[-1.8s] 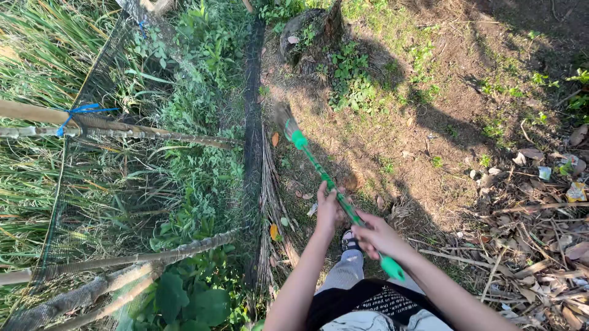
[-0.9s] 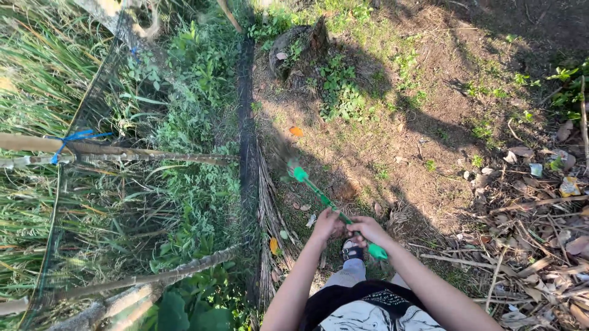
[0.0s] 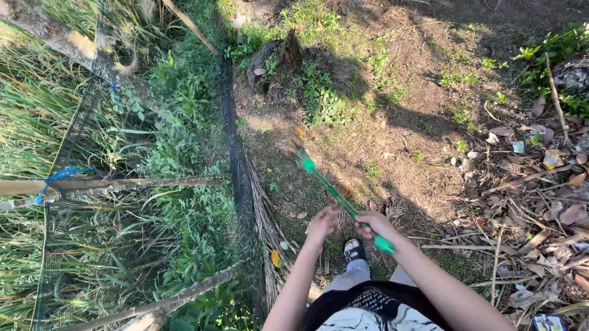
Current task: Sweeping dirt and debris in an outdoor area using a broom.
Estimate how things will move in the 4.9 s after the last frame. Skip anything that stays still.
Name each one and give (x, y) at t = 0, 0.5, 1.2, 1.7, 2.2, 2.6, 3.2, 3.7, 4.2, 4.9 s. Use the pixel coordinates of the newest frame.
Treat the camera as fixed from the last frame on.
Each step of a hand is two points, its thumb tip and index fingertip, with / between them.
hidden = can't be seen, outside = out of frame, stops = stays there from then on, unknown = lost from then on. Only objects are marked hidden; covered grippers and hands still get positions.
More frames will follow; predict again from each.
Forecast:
green-handled broom: (330, 189) (338, 213) (384, 226) (404, 224) (433, 225) (435, 232) (475, 250) (515, 300) (534, 304) (517, 306)
left hand: (332, 211)/(332, 209) (337, 221)/(348, 225) (395, 258)/(384, 233) (384, 242)/(389, 234) (397, 258)/(402, 245) (399, 256)/(402, 246) (422, 280)/(424, 268) (462, 320)/(461, 302) outside/(571, 327) outside
right hand: (356, 219)/(353, 215) (360, 260)/(364, 243) (406, 280)/(404, 262) (437, 262)/(433, 256) (434, 295)/(442, 275) (466, 281)/(464, 272) (477, 324)/(487, 305) outside outside outside

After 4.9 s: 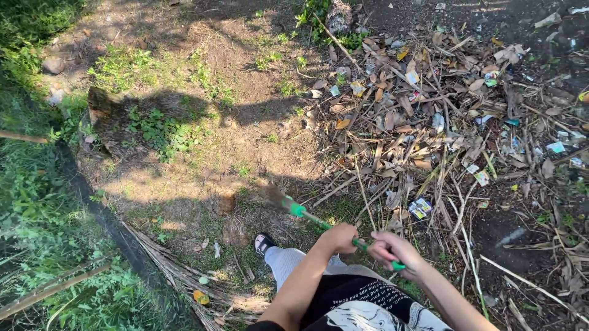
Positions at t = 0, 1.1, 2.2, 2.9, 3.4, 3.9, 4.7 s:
green-handled broom: (325, 225) (327, 226) (255, 216) (297, 174) (232, 166) (286, 150) (232, 155)
left hand: (349, 246)/(348, 248) (352, 248)/(351, 246) (284, 240)/(284, 238) (305, 210)/(304, 209) (252, 195)/(254, 191) (286, 188)/(282, 188) (251, 178)/(253, 176)
right hand: (373, 234)/(391, 257) (372, 243)/(378, 273) (303, 259)/(288, 227) (292, 219)/(293, 216) (253, 192)/(256, 192) (262, 204)/(266, 199) (243, 178)/(244, 179)

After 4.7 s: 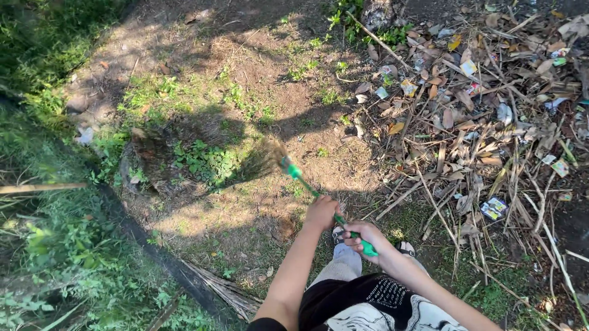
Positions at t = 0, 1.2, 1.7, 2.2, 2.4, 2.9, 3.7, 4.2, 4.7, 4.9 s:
green-handled broom: (317, 195) (315, 196) (342, 196) (395, 192) (411, 189) (359, 211) (498, 173) (437, 171) (474, 175) (447, 170)
left hand: (336, 215)/(336, 212) (329, 204)/(328, 212) (357, 223)/(358, 227) (407, 212)/(403, 215) (411, 223)/(412, 227) (374, 228)/(371, 227) (521, 204)/(519, 214) (452, 191)/(444, 182) (495, 198)/(486, 199) (471, 207)/(458, 202)
right hand: (346, 226)/(344, 226) (337, 229)/(341, 232) (358, 261)/(355, 253) (399, 235)/(397, 233) (395, 256)/(396, 244) (386, 251)/(390, 252) (499, 244)/(490, 240) (474, 211)/(472, 211) (496, 228)/(485, 223) (472, 237)/(465, 234)

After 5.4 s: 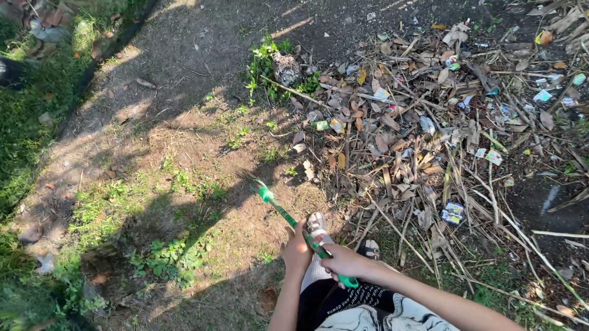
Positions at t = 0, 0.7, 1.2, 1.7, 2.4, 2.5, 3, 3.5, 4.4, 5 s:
green-handled broom: (293, 222) (324, 177) (286, 172) (315, 170) (293, 193) (300, 203) (370, 189) (377, 203) (349, 201) (270, 211)
left hand: (321, 235)/(305, 219) (339, 201)/(333, 193) (298, 195)/(301, 184) (326, 178)/(328, 187) (305, 215)/(307, 208) (314, 225)/(316, 221) (386, 209)/(387, 209) (386, 230)/(400, 221) (350, 208)/(366, 216) (293, 212)/(303, 215)
right hand: (326, 264)/(323, 264) (332, 219)/(330, 216) (296, 213)/(300, 215) (324, 201)/(324, 205) (324, 224)/(318, 227) (326, 229)/(328, 230) (390, 243)/(390, 249) (413, 258)/(416, 253) (361, 248)/(364, 244) (292, 223)/(291, 223)

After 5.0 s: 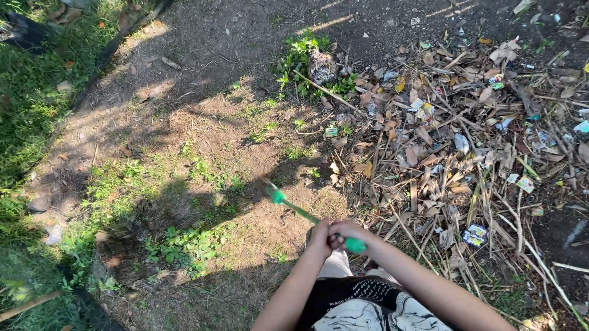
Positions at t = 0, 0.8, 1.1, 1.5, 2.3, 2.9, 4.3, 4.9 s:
green-handled broom: (305, 214) (296, 198) (339, 182) (365, 195) (421, 245) (405, 284) (544, 328) outside
left hand: (326, 218)/(336, 222) (323, 218)/(328, 224) (358, 210)/(358, 214) (374, 230)/(374, 233) (446, 277)/(452, 284) (432, 295)/(439, 303) outside outside
right hand: (330, 232)/(328, 231) (318, 232)/(318, 232) (348, 215)/(348, 214) (358, 248)/(358, 251) (443, 296)/(443, 294) (451, 330)/outside outside outside

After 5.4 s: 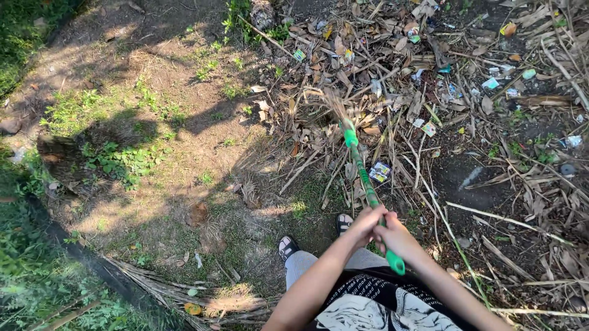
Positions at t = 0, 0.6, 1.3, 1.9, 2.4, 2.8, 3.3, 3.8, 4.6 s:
green-handled broom: (364, 177) (342, 215) (382, 149) (299, 203) (222, 221) (184, 212) (157, 156) (190, 84) (130, 68)
left hand: (388, 208)/(392, 218) (373, 223)/(375, 225) (416, 192)/(410, 193) (329, 204)/(340, 211) (237, 215)/(248, 216) (206, 205)/(212, 209) (180, 156)/(186, 158) (202, 88)/(208, 93) (153, 71)/(160, 69)
right hand: (377, 229)/(377, 223) (374, 231)/(378, 233) (408, 219)/(407, 213) (342, 232)/(344, 230) (260, 242)/(262, 239) (214, 233)/(217, 228) (179, 170)/(178, 168) (210, 102)/(211, 103) (144, 65)/(145, 63)

